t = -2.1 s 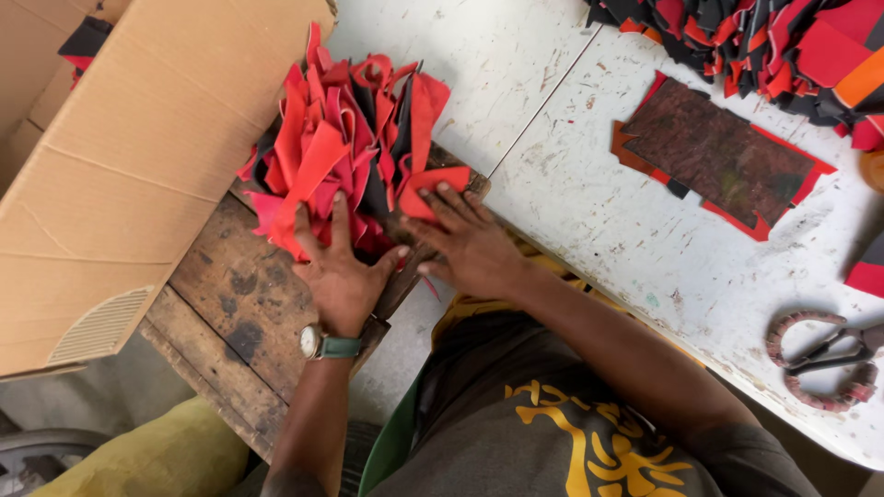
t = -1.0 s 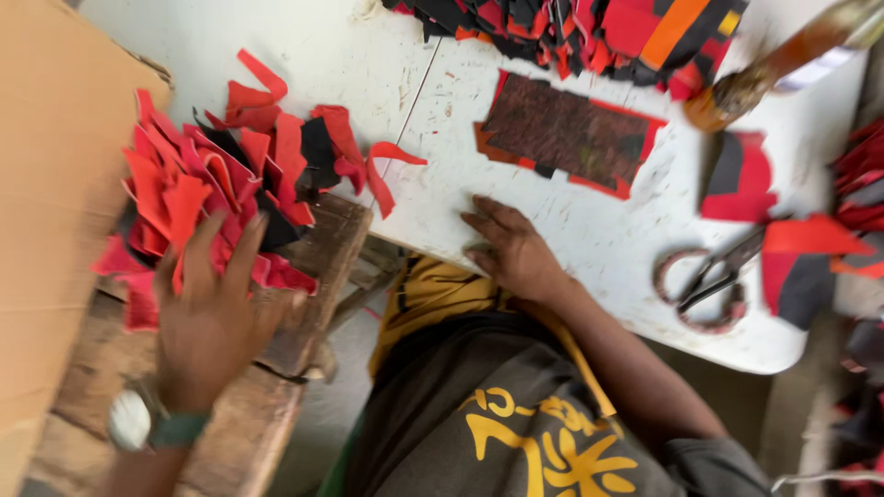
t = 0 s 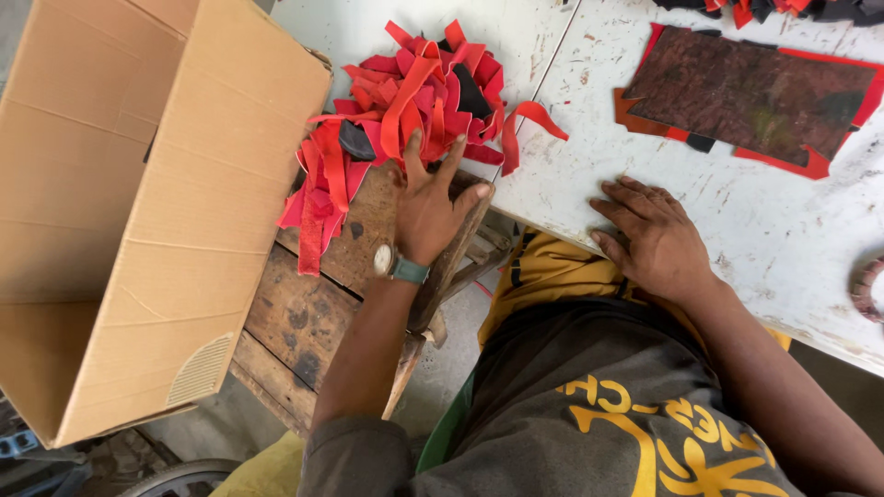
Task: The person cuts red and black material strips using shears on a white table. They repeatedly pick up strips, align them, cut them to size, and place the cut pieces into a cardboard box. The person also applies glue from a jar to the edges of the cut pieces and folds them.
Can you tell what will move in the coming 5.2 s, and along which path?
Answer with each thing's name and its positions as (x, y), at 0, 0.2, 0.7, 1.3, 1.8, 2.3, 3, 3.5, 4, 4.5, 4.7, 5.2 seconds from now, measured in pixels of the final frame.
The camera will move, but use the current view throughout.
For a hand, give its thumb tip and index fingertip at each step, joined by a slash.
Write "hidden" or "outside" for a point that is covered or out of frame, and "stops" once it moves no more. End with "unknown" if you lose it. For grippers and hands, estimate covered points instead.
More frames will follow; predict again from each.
pile of red leather scraps: (407, 117) (404, 116) (409, 117) (402, 115) (402, 115) (402, 115) (406, 114) (416, 102) (427, 94) (490, 42) (487, 47) (484, 41)
curved orange-red strip: (519, 117) (519, 117) (519, 117) (524, 106) (621, 128) (644, 119) (596, 112) (546, 96) (577, 80) stops
long crimson strip: hidden hidden hidden hidden hidden hidden (493, 143) (493, 143) (493, 143) (519, 111) (511, 113) (509, 100)
left hand: (486, 188)/(458, 133) (429, 164)/(405, 142) (448, 60)/(437, 63) (523, 111)/(525, 92) (596, 156)/(613, 104) (632, 168)/(644, 112) (361, 214)/(300, 188) (422, 192)/(356, 158) (420, 136)/(365, 119) (468, 89)/(451, 52) (442, 103)/(417, 55) (482, 107)/(466, 38)
right hand: (596, 236)/(596, 202) (598, 238)/(597, 204) (599, 234)/(599, 199) (598, 233)/(597, 198) (641, 226)/(645, 196) (632, 214)/(643, 173) (586, 195)/(588, 161) (559, 173)/(558, 135) (571, 175)/(576, 137) (578, 169)/(581, 131) (577, 172)/(579, 137) (515, 145)/(538, 77)

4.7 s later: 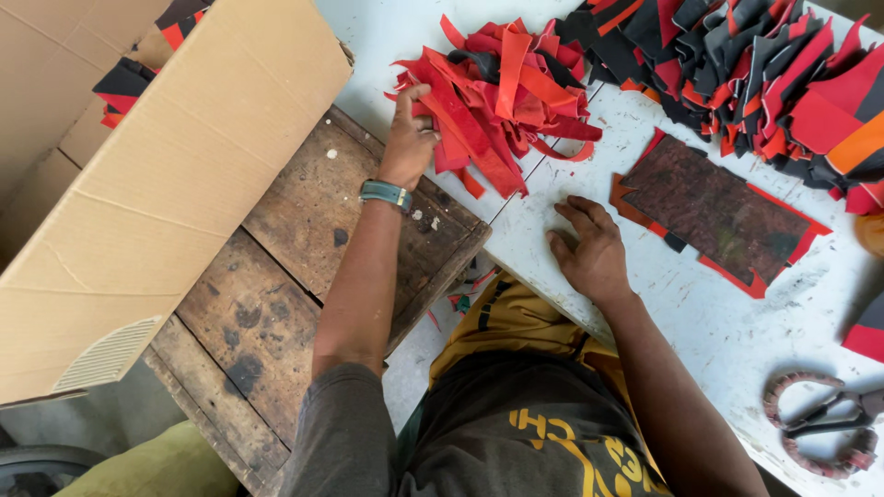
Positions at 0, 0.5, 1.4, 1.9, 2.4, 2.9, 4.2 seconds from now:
long crimson strip: (506, 168) (513, 169) (531, 196) (541, 205) (539, 208) (533, 195) (533, 195)
orange-red triangular piece: hidden hidden hidden (426, 85) (428, 96) (625, 227) (565, 167)
left hand: (440, 136)/(430, 84) (479, 153)/(481, 87) (443, 153)/(459, 105) (439, 150)/(440, 140) (416, 107)/(420, 97) (612, 229)/(629, 206) (610, 215)/(616, 178)
right hand: (551, 237)/(560, 207) (504, 200)/(539, 146) (571, 250)/(558, 225) (566, 292)/(566, 254) (561, 292)/(560, 262) (613, 340)/(610, 308) (733, 332)/(807, 303)

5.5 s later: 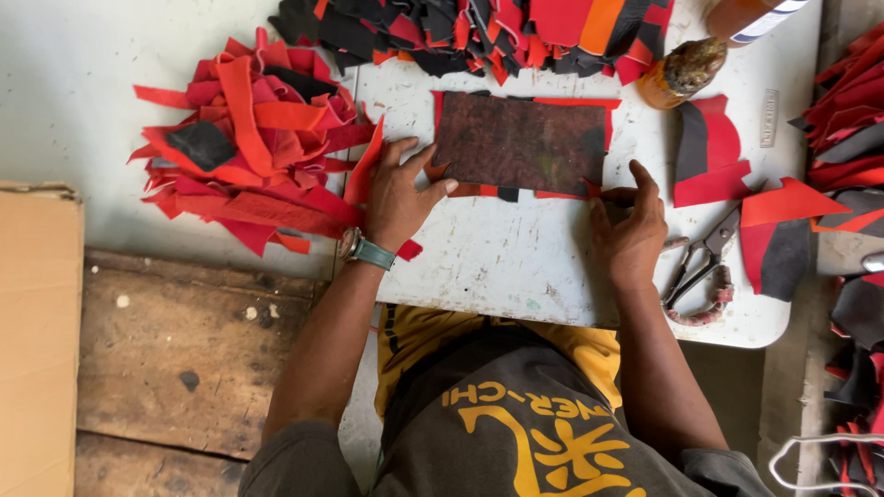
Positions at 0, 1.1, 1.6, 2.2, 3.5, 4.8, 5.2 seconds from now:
orange-red triangular piece: (366, 168) (489, 160) (512, 161) (514, 166) (514, 171) (509, 179) (497, 140)
left hand: (453, 184)/(432, 145) (482, 147)/(485, 138) (512, 146)/(499, 126) (514, 149)/(501, 124) (511, 154)/(499, 134) (507, 163)/(499, 148) (488, 121)/(482, 118)
right hand: (598, 206)/(637, 164) (601, 183)/(628, 141) (594, 192)/(613, 155) (598, 194)/(618, 158) (597, 198)/(617, 165) (597, 207)/(616, 176) (659, 285)/(704, 268)

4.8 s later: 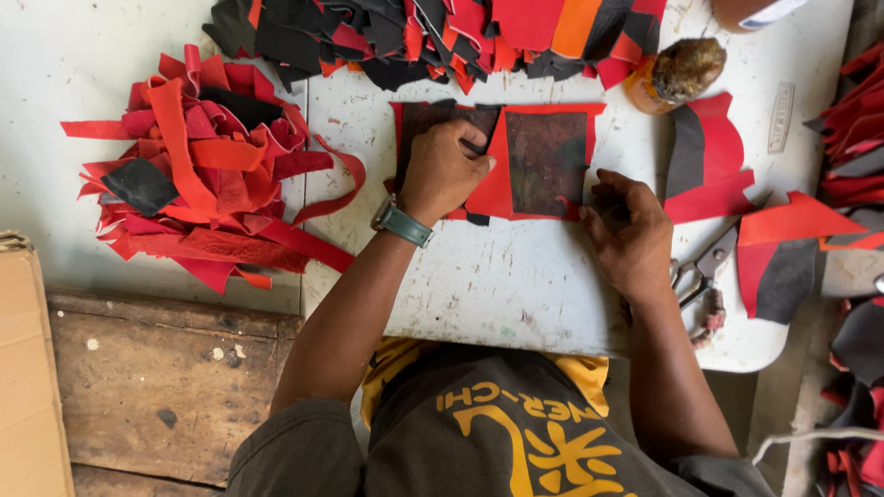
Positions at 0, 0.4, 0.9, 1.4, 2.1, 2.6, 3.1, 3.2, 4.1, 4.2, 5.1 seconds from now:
orange-red triangular piece: (493, 177) (476, 146) (479, 143) (359, 150) (363, 133) (362, 133) (361, 133) (360, 132) (516, 150) (513, 153) (574, 208)
shears with wrapped handles: (698, 283) (683, 286) (710, 305) (702, 342) (672, 413) (672, 413) (672, 413) (672, 413) (715, 322) (726, 344) (597, 370)
left hand: (489, 161)/(479, 145) (462, 120)/(457, 117) (475, 117)/(465, 104) (347, 130)/(344, 117) (435, 211)/(394, 139) (437, 214)/(390, 138) (435, 217)/(389, 141) (429, 215)/(383, 140) (514, 146)/(502, 136) (508, 147)/(498, 138) (573, 193)/(576, 146)
right hand: (586, 211)/(607, 177) (654, 292)/(703, 273) (694, 292)/(741, 257) (698, 332)/(715, 302) (574, 247)/(619, 192) (571, 217)/(573, 78) (572, 212)/(569, 78) (578, 218)/(581, 78) (704, 324)/(720, 314) (706, 341)/(707, 323) (555, 304)/(560, 283)

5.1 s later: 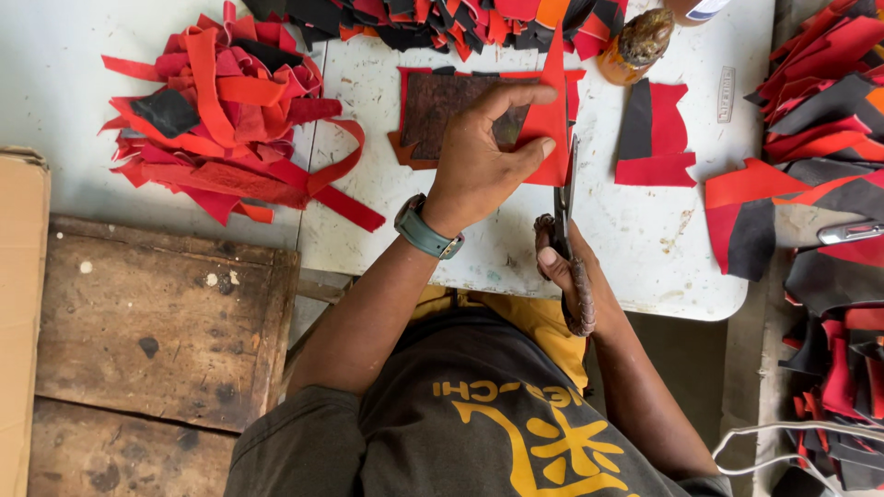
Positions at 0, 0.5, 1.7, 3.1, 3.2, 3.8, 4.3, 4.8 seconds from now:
orange-red triangular piece: (548, 121) (559, 135) (574, 213) (506, 243) stops
shears with wrapped handles: (566, 242) (572, 256) (587, 279) (660, 240) (669, 235) (675, 239) stops
crusty glue jar lid: (645, 36) (645, 36) (645, 36) (645, 36) (645, 36) (645, 58) (635, 28) (601, 103)
small amber glue jar: (623, 62) (623, 62) (623, 62) (623, 62) (623, 62) (639, 80) (704, 74) (702, 64)
thin red offcut sliver: hidden hidden hidden (605, 168) (605, 168) (605, 168) (605, 168) (585, 158)
left hand: (551, 140)/(552, 92) (556, 153)/(560, 106) (567, 198)/(579, 151) (509, 222)/(510, 178) (529, 194)/(529, 145) (634, 75)/(646, 29) (618, 52)/(614, 28) (586, 117)/(605, 25)
right hand: (536, 251)/(541, 245) (539, 255)/(538, 268) (544, 252)/(542, 260) (630, 252)/(666, 250) (637, 260)/(676, 246) (613, 90)/(673, 23) (664, 97)/(743, 31) (594, 183)/(603, 182)

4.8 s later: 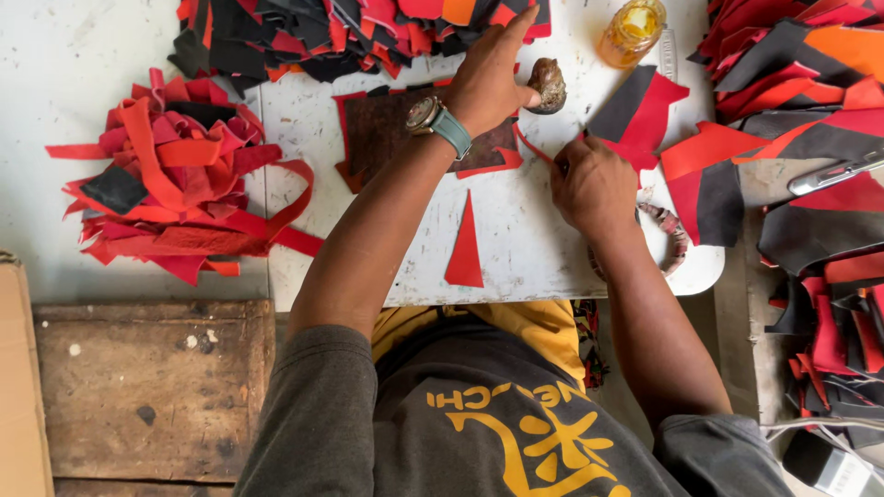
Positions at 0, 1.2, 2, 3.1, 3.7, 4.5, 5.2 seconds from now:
orange-red triangular piece: (466, 251) (466, 251) (472, 241) (492, 176) (498, 195) (509, 171) (487, 191)
dark brown rectangular template: (414, 135) (430, 132) (294, 139) stops
crusty glue jar lid: (546, 86) (540, 94) (555, 110) stops
red and black patchwork square: hidden (495, 70) (486, 102) (471, 121) (479, 145) (497, 174) (471, 153)
left hand: (536, 101)/(533, 5) (370, 108)/(358, 87) (493, 246)/(473, 220) (490, 149)/(466, 129) (495, 174)/(486, 133) (482, 172)/(490, 157) (488, 180)/(486, 144)
right hand: (556, 167)/(565, 164) (549, 111)/(561, 52) (487, 167)/(475, 129) (500, 196)/(510, 140) (496, 209)/(504, 162) (547, 178)/(579, 126) (662, 54)/(636, 36)

